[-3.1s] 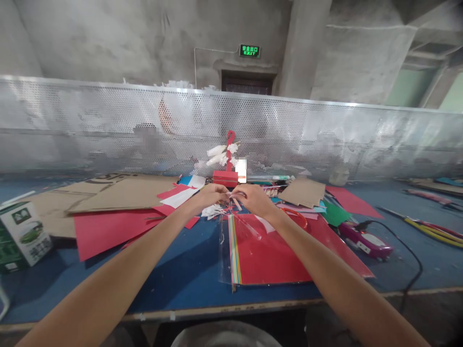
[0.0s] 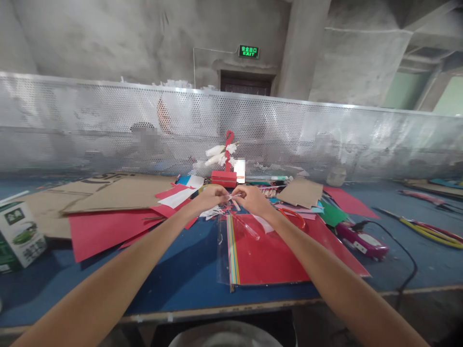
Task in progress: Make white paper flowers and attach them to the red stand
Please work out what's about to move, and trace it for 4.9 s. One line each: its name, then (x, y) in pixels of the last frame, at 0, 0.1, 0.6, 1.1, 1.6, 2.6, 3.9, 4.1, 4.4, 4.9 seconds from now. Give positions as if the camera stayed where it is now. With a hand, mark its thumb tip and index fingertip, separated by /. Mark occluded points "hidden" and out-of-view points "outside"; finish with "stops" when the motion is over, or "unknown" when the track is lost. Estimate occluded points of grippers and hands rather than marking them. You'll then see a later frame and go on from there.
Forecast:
small twisted white paper piece: (231, 196) (231, 197) (231, 196) (231, 196) (232, 195) (232, 196) (230, 196) (230, 194) (231, 195) (215, 195)
left hand: (231, 198)/(228, 201) (231, 200)/(228, 201) (231, 199)/(228, 200) (230, 198)/(228, 199) (230, 199)/(229, 199) (231, 198)/(228, 198) (226, 197)/(227, 198) (227, 196)/(226, 197) (229, 197)/(228, 197) (213, 197)/(213, 199)
right hand: (232, 199)/(231, 199) (232, 198)/(232, 198) (234, 195)/(235, 200) (234, 195)/(234, 197) (237, 188)/(242, 202) (234, 193)/(236, 202) (233, 194)/(234, 196) (235, 194)/(236, 197) (235, 191)/(239, 201) (237, 192)/(241, 200)

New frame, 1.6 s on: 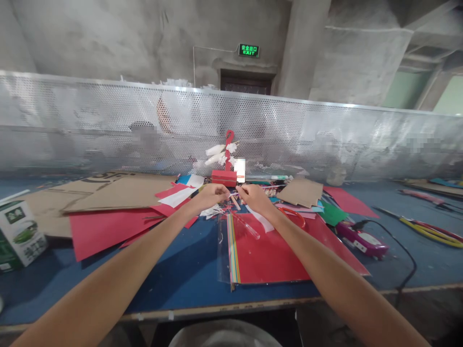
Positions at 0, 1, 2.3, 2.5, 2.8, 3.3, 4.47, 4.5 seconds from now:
small twisted white paper piece: (232, 194) (232, 195) (230, 195) (231, 193) (232, 194) (215, 194) hidden hidden
left hand: (231, 198)/(229, 198) (232, 197)/(229, 197) (226, 196)/(227, 197) (227, 195)/(226, 196) (229, 196)/(228, 196) (213, 196)/(213, 198) (217, 194)/(219, 198) (217, 194)/(219, 197)
right hand: (237, 187)/(242, 201) (235, 192)/(236, 201) (233, 193)/(234, 195) (235, 193)/(236, 196) (235, 190)/(239, 200) (237, 191)/(241, 199) (260, 210)/(256, 207) (260, 210)/(256, 207)

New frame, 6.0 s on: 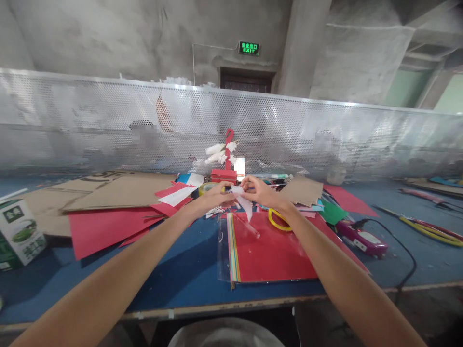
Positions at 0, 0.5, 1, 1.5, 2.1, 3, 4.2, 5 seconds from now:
white tissue paper strip: (244, 200) (238, 201) (237, 196) (239, 198) (236, 199) (235, 204) stops
left hand: (237, 196)/(235, 187) (238, 195)/(232, 180) (233, 190)/(231, 182) (230, 188)/(227, 190) (231, 196)/(229, 193) (233, 200)/(229, 205) (233, 206)/(231, 207) (232, 205)/(230, 208)
right hand: (242, 196)/(243, 189) (237, 199)/(239, 190) (238, 197)/(240, 193) (239, 200)/(240, 194) (239, 198)/(239, 193) (238, 203)/(236, 197) (237, 203)/(235, 199) (241, 205)/(234, 204)

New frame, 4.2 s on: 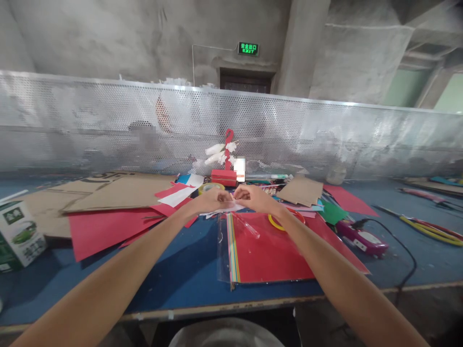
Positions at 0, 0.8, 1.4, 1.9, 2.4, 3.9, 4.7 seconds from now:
white tissue paper strip: (234, 205) (236, 203) (237, 199) (239, 194) (240, 192) (230, 199) (232, 195)
left hand: (232, 206)/(231, 207) (232, 206)/(230, 209) (233, 207)/(233, 208) (237, 204)/(234, 203) (239, 203)/(237, 195) (231, 190)/(230, 186) (228, 194)/(231, 189)
right hand: (236, 203)/(235, 200) (240, 206)/(233, 204) (236, 197)/(236, 198) (238, 190)/(239, 194) (239, 187)/(242, 191) (235, 198)/(236, 191) (236, 194)/(236, 189)

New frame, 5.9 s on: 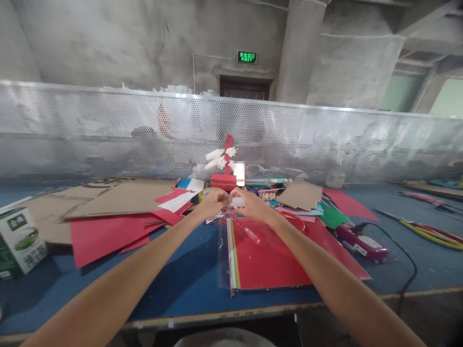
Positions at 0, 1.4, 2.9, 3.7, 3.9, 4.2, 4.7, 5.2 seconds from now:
right hand: (232, 210)/(230, 200) (233, 198)/(232, 200) (236, 190)/(244, 207) (236, 194)/(235, 200) (236, 193)/(239, 206) (233, 199)/(233, 199) (236, 199)/(236, 199) (237, 195)/(238, 203)

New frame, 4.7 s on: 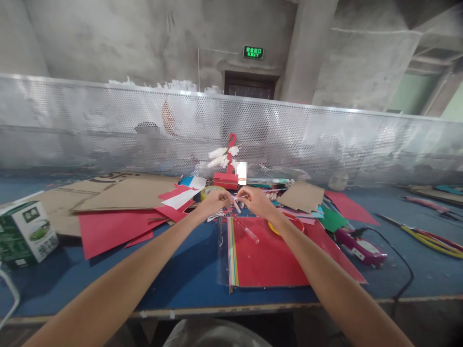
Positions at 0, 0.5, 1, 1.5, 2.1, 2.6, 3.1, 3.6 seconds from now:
left hand: (235, 200)/(233, 203) (235, 200)/(234, 203) (233, 199)/(230, 204) (234, 200)/(231, 206) (232, 201)/(231, 208) (225, 197)/(221, 203) stops
right hand: (238, 199)/(238, 199) (238, 195)/(239, 203) (238, 195)/(240, 201) (239, 197)/(239, 200) (235, 201)/(235, 210) (235, 200)/(235, 197) (232, 203)/(231, 204) (231, 200)/(231, 206)

